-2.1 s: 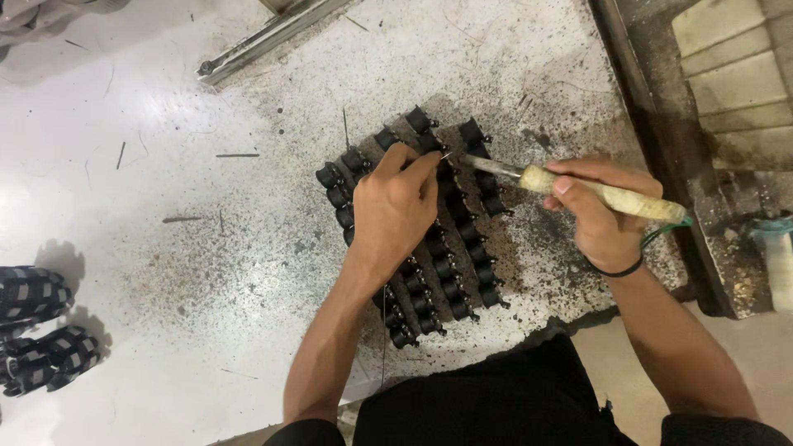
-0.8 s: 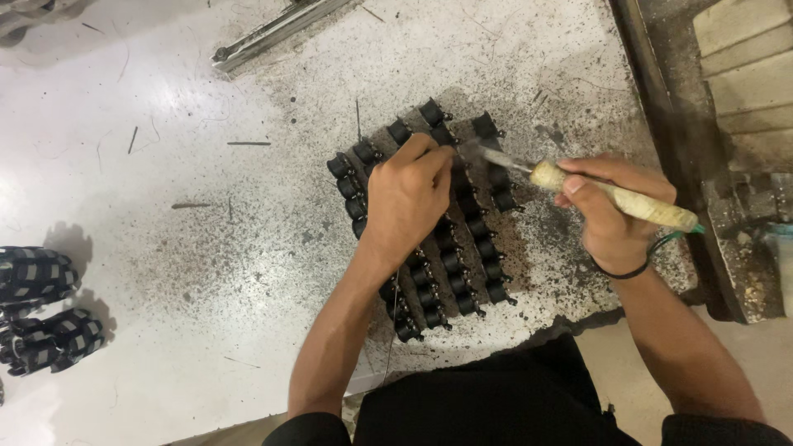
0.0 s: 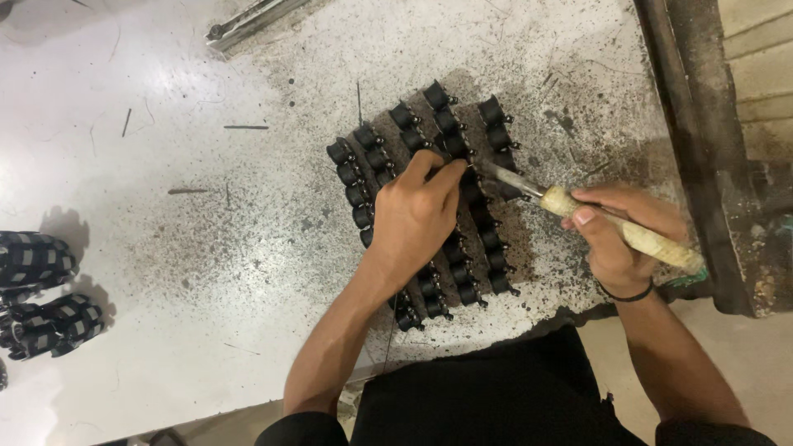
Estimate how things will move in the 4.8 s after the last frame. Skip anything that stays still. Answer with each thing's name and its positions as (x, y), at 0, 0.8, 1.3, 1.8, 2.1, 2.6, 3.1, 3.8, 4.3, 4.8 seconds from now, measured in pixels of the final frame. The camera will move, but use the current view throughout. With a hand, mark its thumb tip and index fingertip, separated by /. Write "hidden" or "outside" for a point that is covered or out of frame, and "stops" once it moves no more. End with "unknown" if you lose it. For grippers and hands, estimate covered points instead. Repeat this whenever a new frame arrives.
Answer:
soldering iron with cream taped handle: (587, 217) (592, 219) (589, 221) (598, 253) (592, 251) (610, 233) (603, 240) (596, 252) (612, 267) (612, 264)
thin silver solder wire: (395, 305) (401, 306) (398, 303) (395, 337) (395, 337) (393, 342) (396, 339) (396, 338) hidden hidden
left hand: (453, 178)/(461, 164) (463, 182)/(467, 168) (461, 172)/(464, 162) (458, 207)/(470, 188) (465, 204)/(474, 187) (465, 212)/(473, 188) (469, 207)/(473, 192) (465, 207)/(475, 189) (472, 233)/(482, 209) (477, 238)/(483, 216)
right hand: (585, 205)/(581, 195) (594, 212)/(589, 199) (590, 211)/(584, 201) (595, 249)/(596, 233) (585, 247)/(588, 232) (612, 224)/(607, 215) (606, 236)/(608, 221) (592, 252)/(596, 235) (621, 264)/(620, 250) (619, 263)/(614, 249)

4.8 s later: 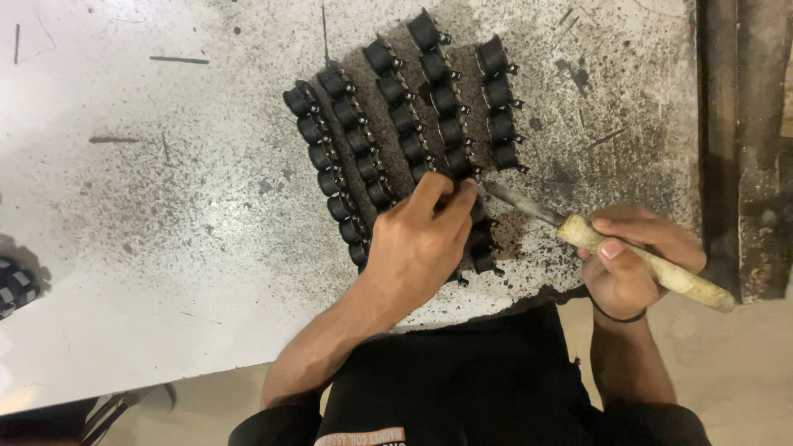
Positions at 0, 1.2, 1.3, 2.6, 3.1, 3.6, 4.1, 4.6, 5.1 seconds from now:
soldering iron with cream taped handle: (605, 244) (601, 257) (657, 248) (608, 274) (605, 278) (600, 291) (615, 303) (593, 326) (694, 207)
left hand: (462, 210)/(471, 186) (464, 198)/(471, 182) (460, 198)/(461, 189) (469, 239)/(480, 211) (468, 233)/(477, 212) (477, 227)/(483, 208) (472, 264)/(483, 236) (476, 259)/(484, 237) (430, 294)/(448, 284)
right hand: (613, 244)/(609, 227) (609, 258)/(611, 240) (662, 255)/(657, 233) (618, 274)/(620, 257) (618, 282)/(620, 264) (602, 290)/(606, 273) (623, 313)/(629, 291) (592, 332)/(596, 311) (706, 201)/(710, 178)

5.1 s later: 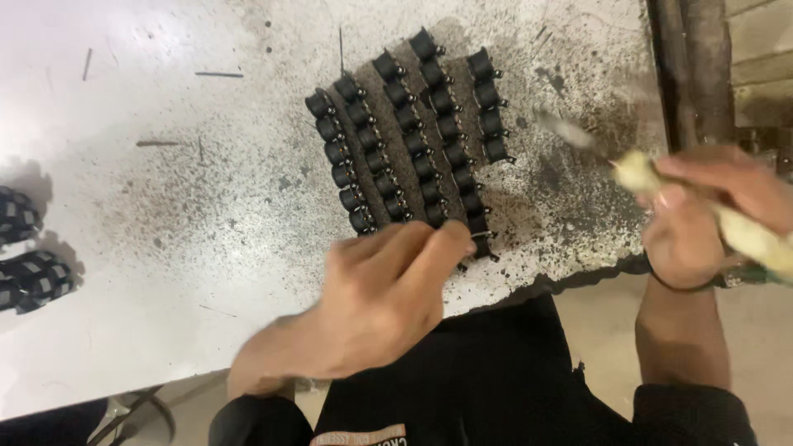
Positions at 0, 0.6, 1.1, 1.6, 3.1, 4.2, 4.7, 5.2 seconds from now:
soldering iron with cream taped handle: (667, 190) (611, 102) (610, 103) (607, 117) (619, 114) (613, 112) (638, 135) (616, 146)
thin silver solder wire: (480, 235) (388, 229) (385, 229) (392, 220) (396, 222) (395, 220) (382, 233) (392, 245)
left hand: (428, 259)/(443, 243) (459, 80)/(470, 62) (470, 72)/(476, 64) (473, 73)/(477, 68) (473, 76)/(482, 68) (476, 68)/(476, 62) (463, 72)/(463, 64) (477, 108)/(485, 97)
right hand: (676, 183)/(677, 163) (633, 98)/(610, 97) (634, 95)/(609, 98) (626, 111)/(603, 104) (643, 108)/(618, 104) (636, 105)/(615, 93) (665, 132)/(645, 117) (640, 146)/(619, 134)

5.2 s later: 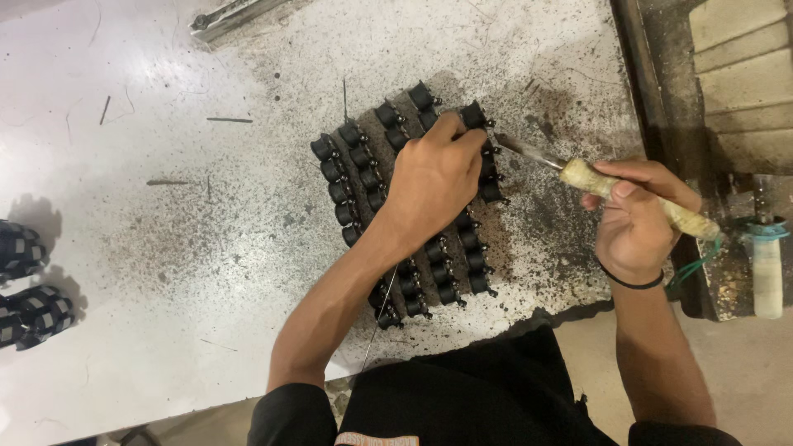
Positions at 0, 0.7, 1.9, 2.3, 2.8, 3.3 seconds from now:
soldering iron with cream taped handle: (605, 186) (605, 186) (611, 220) stops
thin silver solder wire: (393, 280) (395, 285) (386, 308) (389, 305) (392, 310) (396, 300)
left hand: (472, 150)/(480, 140) (474, 153)/(478, 144) (471, 176)/(482, 156) (475, 182)/(486, 163) stops
right hand: (627, 186)/(607, 175) (631, 186)/(608, 176) (643, 219)/(620, 204) (634, 222)/(611, 210) (640, 225)/(616, 211) (639, 225)/(615, 217)

